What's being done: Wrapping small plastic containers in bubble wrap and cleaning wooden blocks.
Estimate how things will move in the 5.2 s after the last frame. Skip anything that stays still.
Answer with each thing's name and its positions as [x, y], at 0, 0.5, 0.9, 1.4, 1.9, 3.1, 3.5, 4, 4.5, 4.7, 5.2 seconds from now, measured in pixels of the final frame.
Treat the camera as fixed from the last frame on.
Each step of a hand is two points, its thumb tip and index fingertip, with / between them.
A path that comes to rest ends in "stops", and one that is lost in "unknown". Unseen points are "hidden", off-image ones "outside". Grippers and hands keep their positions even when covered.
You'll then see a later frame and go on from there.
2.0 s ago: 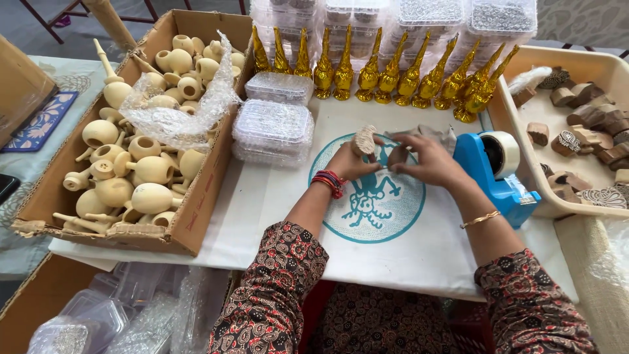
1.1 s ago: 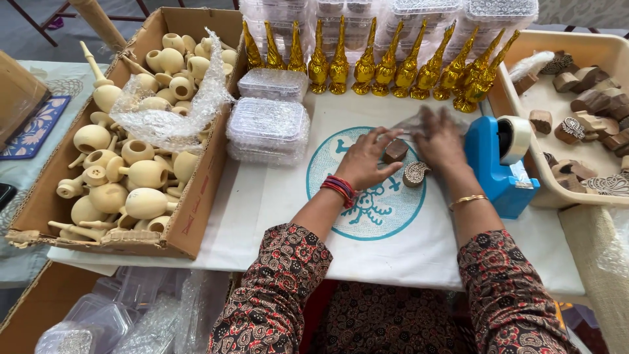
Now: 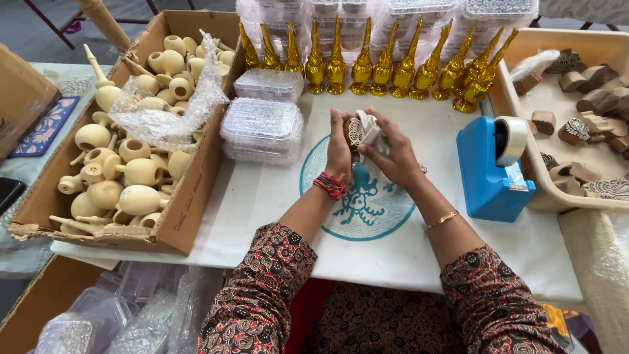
floral carved wooden block: [354, 134] [352, 141] [355, 138] [358, 146] [368, 154] [379, 135] [382, 123] [370, 135] [373, 129] stops
small white cleaning cloth: [371, 131] [362, 132] [368, 136] [370, 139] [382, 144] [393, 139] [395, 138] [385, 150] [389, 145] [385, 148] [383, 151]
left hand: [333, 112]/[358, 119] [339, 117]/[361, 123] [343, 118]/[361, 116] [342, 119]/[361, 114] [351, 120]/[368, 114] [375, 127]/[382, 121] [377, 127]/[379, 120] [369, 121]/[369, 127] [373, 131]/[374, 116] [370, 130]/[371, 117] [368, 129]/[370, 118]
right hand: [360, 149]/[367, 112] [361, 141]/[365, 116] [360, 145]/[362, 123] [359, 153]/[361, 128] [370, 145]/[371, 132] [384, 129]/[385, 113] [386, 127]/[385, 113] [376, 139]/[374, 128] [385, 129]/[383, 123] [373, 143]/[376, 123] [375, 140]/[374, 125]

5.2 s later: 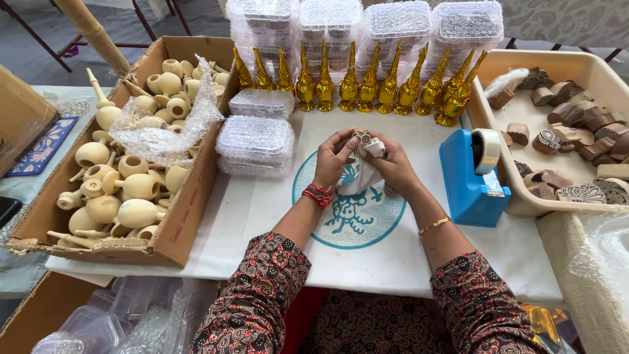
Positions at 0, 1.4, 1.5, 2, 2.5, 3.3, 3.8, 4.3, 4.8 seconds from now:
floral carved wooden block: [361, 140] [357, 158] [352, 152] [360, 158] [347, 159] [349, 144] stops
small white cleaning cloth: [369, 160] [371, 155] [366, 164] [378, 164] [369, 167] [360, 135] [369, 143] stops
left hand: [356, 141]/[358, 130] [349, 139]/[358, 138] [345, 138]/[353, 136] [357, 139]/[365, 134] [333, 129]/[352, 131] [351, 141]/[353, 128] [360, 146]/[354, 130] stops
right hand: [362, 150]/[361, 136] [367, 141]/[358, 141] [357, 153]/[353, 138] [374, 145]/[365, 146] [357, 160]/[352, 148] [355, 156]/[368, 115] [362, 157]/[368, 132] [358, 160]/[361, 132] [356, 159]/[362, 132]

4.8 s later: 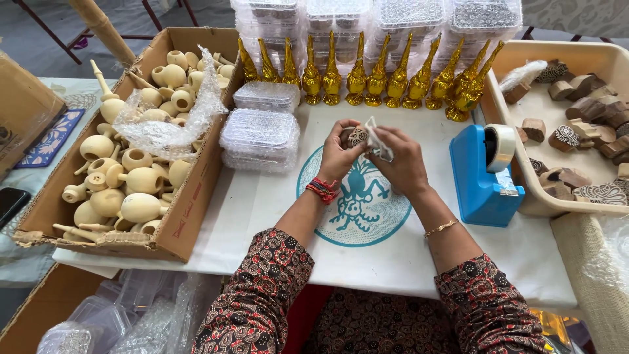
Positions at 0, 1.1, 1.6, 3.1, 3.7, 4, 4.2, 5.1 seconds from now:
floral carved wooden block: [356, 139] [357, 142] [351, 141] [368, 145] [368, 146] [364, 147] [367, 147] [362, 143]
small white cleaning cloth: [377, 141] [368, 135] [360, 136] [383, 149] [384, 151] [376, 158] [380, 150] [375, 157]
left hand: [369, 142]/[361, 124] [349, 131]/[356, 135] [343, 128]/[348, 134] [361, 134]/[355, 123] [363, 135]/[358, 126] [362, 136]/[360, 128] [362, 136]/[360, 129] [354, 131]/[349, 124]
right hand: [367, 155]/[373, 127] [361, 149]/[365, 122] [355, 152]/[359, 121] [369, 144]/[370, 137] [369, 142]/[372, 140] [368, 144]/[364, 152] [367, 143]/[371, 136] [364, 144]/[363, 150]

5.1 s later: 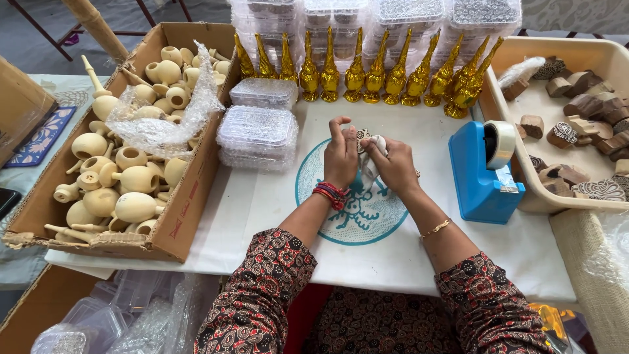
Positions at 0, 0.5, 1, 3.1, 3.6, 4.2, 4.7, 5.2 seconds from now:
floral carved wooden block: [362, 141] [365, 144] [367, 144] [362, 158] [361, 152] [370, 142] [368, 136] [361, 146]
small white cleaning cloth: [374, 154] [379, 146] [384, 145] [370, 149] [370, 142] [383, 136] [392, 128] [370, 135]
right hand: [364, 142]/[363, 147] [366, 139]/[368, 132] [367, 139]/[371, 128] [362, 153]/[358, 131] [365, 147]/[364, 117] [374, 143]/[375, 124] [385, 126]/[381, 118] [369, 144]/[365, 128]

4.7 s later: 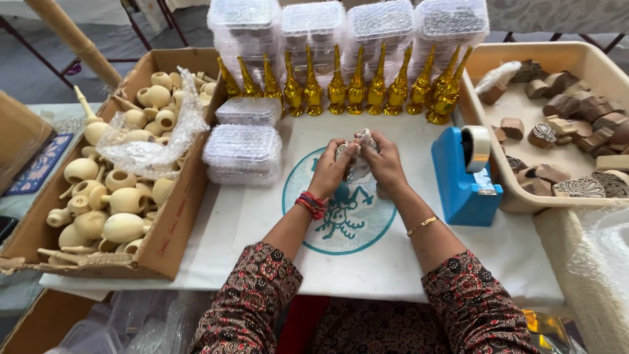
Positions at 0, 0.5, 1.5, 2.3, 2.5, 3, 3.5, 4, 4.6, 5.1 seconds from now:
floral carved wooden block: [344, 152] [339, 162] [340, 161] [343, 167] [348, 165] [348, 166] [344, 167] [358, 169] [338, 152] [329, 149]
small white cleaning cloth: [366, 144] [345, 152] [339, 143] [346, 155] [356, 150] [355, 144] [350, 144] [359, 148] [354, 148] [340, 157]
left hand: [352, 148]/[349, 144] [333, 147]/[342, 153] [331, 149]/[344, 152] [348, 164]/[343, 150] [348, 164]/[346, 159] [354, 170]/[348, 156] [351, 170]/[346, 157] [362, 175]/[356, 166] [327, 137]/[341, 137] [322, 134]/[339, 151]
right hand: [358, 142]/[355, 135] [344, 161]/[340, 145] [345, 153]/[348, 135] [348, 153]/[346, 143] [353, 151]/[351, 152] [355, 146]/[352, 148] [353, 147]/[350, 147] [367, 140]/[355, 159] [353, 149]/[354, 150] [343, 162]/[339, 147]

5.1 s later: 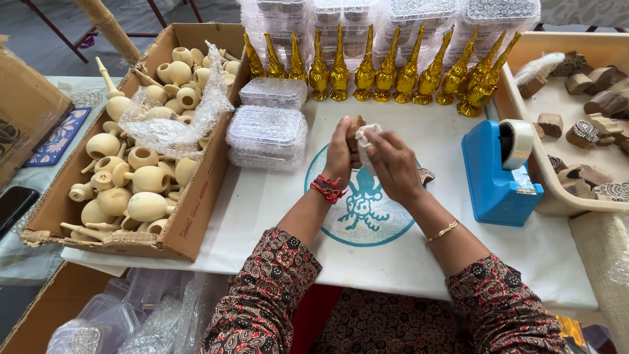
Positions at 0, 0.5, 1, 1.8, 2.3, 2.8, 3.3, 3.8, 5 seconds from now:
floral carved wooden block: [355, 132] [362, 139] [366, 150] [351, 136] [357, 139] [358, 137] [363, 146] stops
small white cleaning cloth: [368, 141] [377, 142] [382, 140] [359, 154] [369, 148] [369, 148] [378, 145] [377, 141] [371, 143]
left hand: [349, 115]/[365, 135] [352, 122]/[371, 141] [358, 129]/[368, 146] [338, 125]/[358, 127] [343, 128]/[365, 129] [349, 123]/[362, 130] [389, 148]/[367, 132] [386, 144]/[359, 145] [388, 150]/[360, 136]
right hand: [370, 146]/[367, 130] [372, 148]/[368, 132] [374, 142]/[373, 134] [358, 155]/[356, 143] [367, 148]/[364, 136] [369, 148]/[367, 129] [371, 147]/[370, 125] [378, 150]/[370, 133] [376, 148]/[369, 129]

